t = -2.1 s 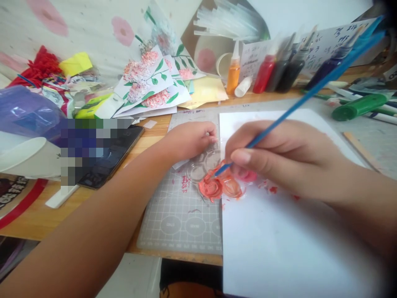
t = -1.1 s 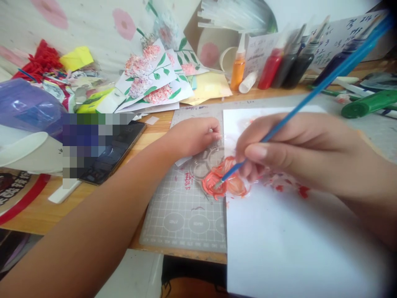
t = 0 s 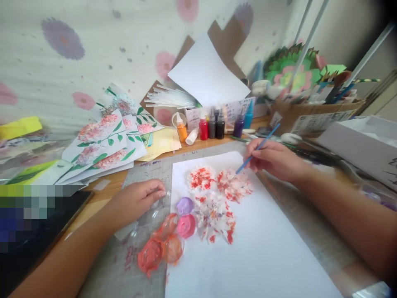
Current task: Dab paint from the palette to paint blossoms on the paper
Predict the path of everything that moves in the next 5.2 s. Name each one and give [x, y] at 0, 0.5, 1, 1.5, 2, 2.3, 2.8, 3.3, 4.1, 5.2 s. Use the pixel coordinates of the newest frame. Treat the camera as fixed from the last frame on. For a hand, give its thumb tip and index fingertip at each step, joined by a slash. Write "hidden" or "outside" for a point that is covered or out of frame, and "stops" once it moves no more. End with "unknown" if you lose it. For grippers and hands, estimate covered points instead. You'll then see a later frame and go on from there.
blue paintbrush: [257, 149] [274, 148] [298, 131] [273, 145] [266, 152] [285, 138] [265, 151] [301, 133] [293, 134] [292, 139]
right hand: [248, 147]/[239, 151] [267, 143]/[252, 146] [274, 136]/[258, 138] [268, 142]/[254, 144] [263, 149]/[252, 152] [272, 140]/[259, 144] [262, 147]/[254, 150] [272, 139]/[268, 148] [271, 141]/[276, 142] [277, 145]/[276, 147]

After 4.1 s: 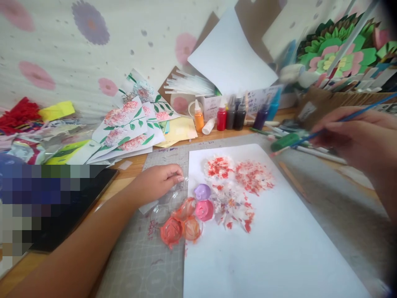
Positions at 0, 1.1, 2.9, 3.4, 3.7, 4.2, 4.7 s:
blue paintbrush: [335, 125] [333, 130] [328, 136] [326, 139] [325, 140] [313, 88] [224, 179]
right hand: [305, 132]/[308, 134] [312, 137]/[309, 139] [316, 135]/[311, 137] [317, 146]/[311, 145] [313, 145]/[308, 146] [278, 105]/[284, 111] [209, 188]/[211, 194]

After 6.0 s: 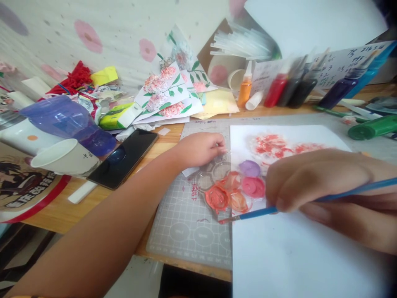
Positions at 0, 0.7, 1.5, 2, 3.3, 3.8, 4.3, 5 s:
blue paintbrush: [310, 201] [312, 184] [306, 177] [305, 178] [296, 175] [290, 180] [293, 162] [297, 173]
right hand: [289, 205]/[286, 215] [286, 187]/[281, 199] [274, 182]/[250, 176] [270, 180]/[273, 201] [267, 181]/[261, 187] [275, 187]/[265, 197] [283, 160]/[271, 167] [274, 179]/[271, 190]

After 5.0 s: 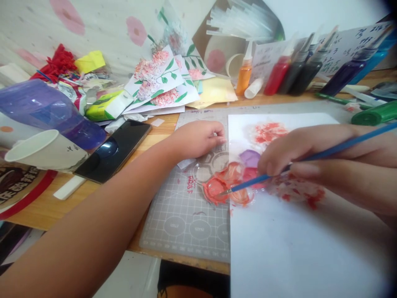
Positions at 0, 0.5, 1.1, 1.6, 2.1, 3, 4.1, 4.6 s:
blue paintbrush: [304, 161] [305, 161] [307, 161] [306, 149] outside outside outside outside
clear flower-shaped paint palette: [229, 174] [228, 173] [228, 173] [228, 174] [221, 172] [207, 179] [212, 178] [210, 176]
left hand: [224, 140]/[218, 144] [224, 141]/[217, 145] [224, 141]/[217, 145] [223, 141]/[216, 145] [223, 139]/[214, 145] [219, 146]/[208, 150] stops

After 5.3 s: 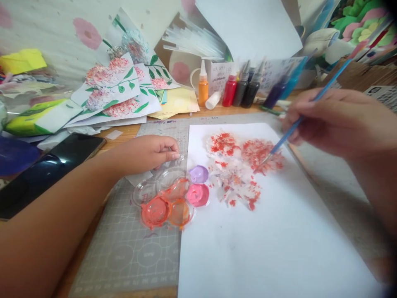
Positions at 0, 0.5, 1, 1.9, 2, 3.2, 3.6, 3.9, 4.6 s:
blue paintbrush: [307, 110] [301, 110] [317, 102] [316, 107] [287, 126] [296, 116] [310, 108] [314, 109] [303, 133]
right hand: [297, 111]/[289, 121] [286, 108]/[291, 118] [296, 103]/[301, 112] [290, 108]/[289, 120] [289, 116]/[282, 130] [295, 110]/[284, 126] [302, 104]/[289, 122] [313, 105]/[295, 122] [282, 137]/[273, 150]

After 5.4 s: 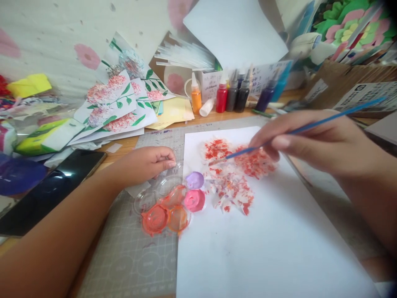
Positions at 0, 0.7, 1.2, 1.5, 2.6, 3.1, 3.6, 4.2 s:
blue paintbrush: [292, 132] [282, 137] [281, 139] [295, 126] hidden hidden hidden [310, 154]
right hand: [268, 142]/[259, 151] [270, 141]/[254, 149] [273, 144]/[262, 154] [276, 130]/[271, 142] unknown

